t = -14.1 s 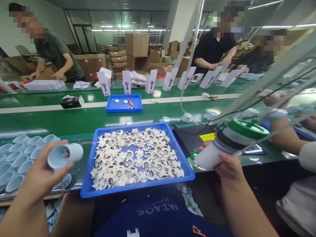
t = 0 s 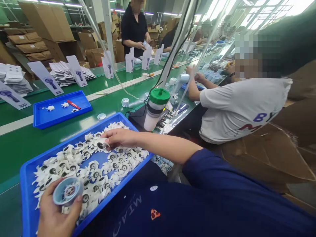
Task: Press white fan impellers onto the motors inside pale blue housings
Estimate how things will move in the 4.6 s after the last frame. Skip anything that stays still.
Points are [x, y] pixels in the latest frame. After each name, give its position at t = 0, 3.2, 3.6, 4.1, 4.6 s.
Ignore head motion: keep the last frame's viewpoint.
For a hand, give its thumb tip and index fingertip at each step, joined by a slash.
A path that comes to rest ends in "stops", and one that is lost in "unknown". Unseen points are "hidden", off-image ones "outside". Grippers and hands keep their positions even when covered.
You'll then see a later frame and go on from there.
white dispenser bottle with green cap: [156, 109] [159, 98] [102, 105] [100, 113] [163, 104]
pale blue fan housing: hidden hidden [115, 189] [117, 185] [90, 201]
right hand: [104, 142]/[99, 144] [159, 108]/[145, 108] [106, 147]/[85, 132] [108, 157]/[90, 131] [152, 115]/[161, 104]

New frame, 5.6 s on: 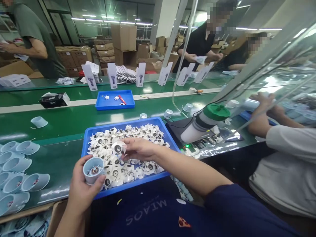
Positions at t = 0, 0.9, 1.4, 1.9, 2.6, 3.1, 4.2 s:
white dispenser bottle with green cap: [203, 123] [203, 123] [203, 123] [203, 126] [203, 130] [209, 133] [163, 110]
pale blue fan housing: [94, 170] [154, 109] [123, 112] [126, 114] [126, 114] [126, 114] hidden
pale blue fan housing: hidden hidden hidden [31, 148] [75, 155] [69, 166] [144, 172]
white fan impeller: [118, 148] [156, 107] [123, 110] [125, 112] [125, 112] [125, 112] hidden
left hand: [102, 172]/[91, 157] [119, 131]/[113, 125] [114, 121]/[111, 118] [41, 136]/[32, 135] [61, 151]/[58, 150] [70, 168]/[68, 158] [155, 172]/[144, 165]
right hand: [120, 148]/[114, 148] [164, 159]/[160, 154] [184, 162]/[179, 161] unknown

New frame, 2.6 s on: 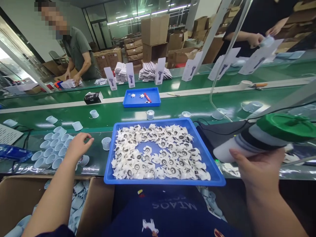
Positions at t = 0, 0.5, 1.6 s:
white dispenser bottle with green cap: [257, 140] [268, 145] [195, 112]
pale blue fan housing: [106, 144] [101, 152] [166, 172]
left hand: [97, 139]/[95, 138] [102, 153]/[101, 146] [178, 176]/[166, 166]
right hand: [219, 152]/[260, 140] [226, 152]/[266, 148] [230, 146]/[181, 119]

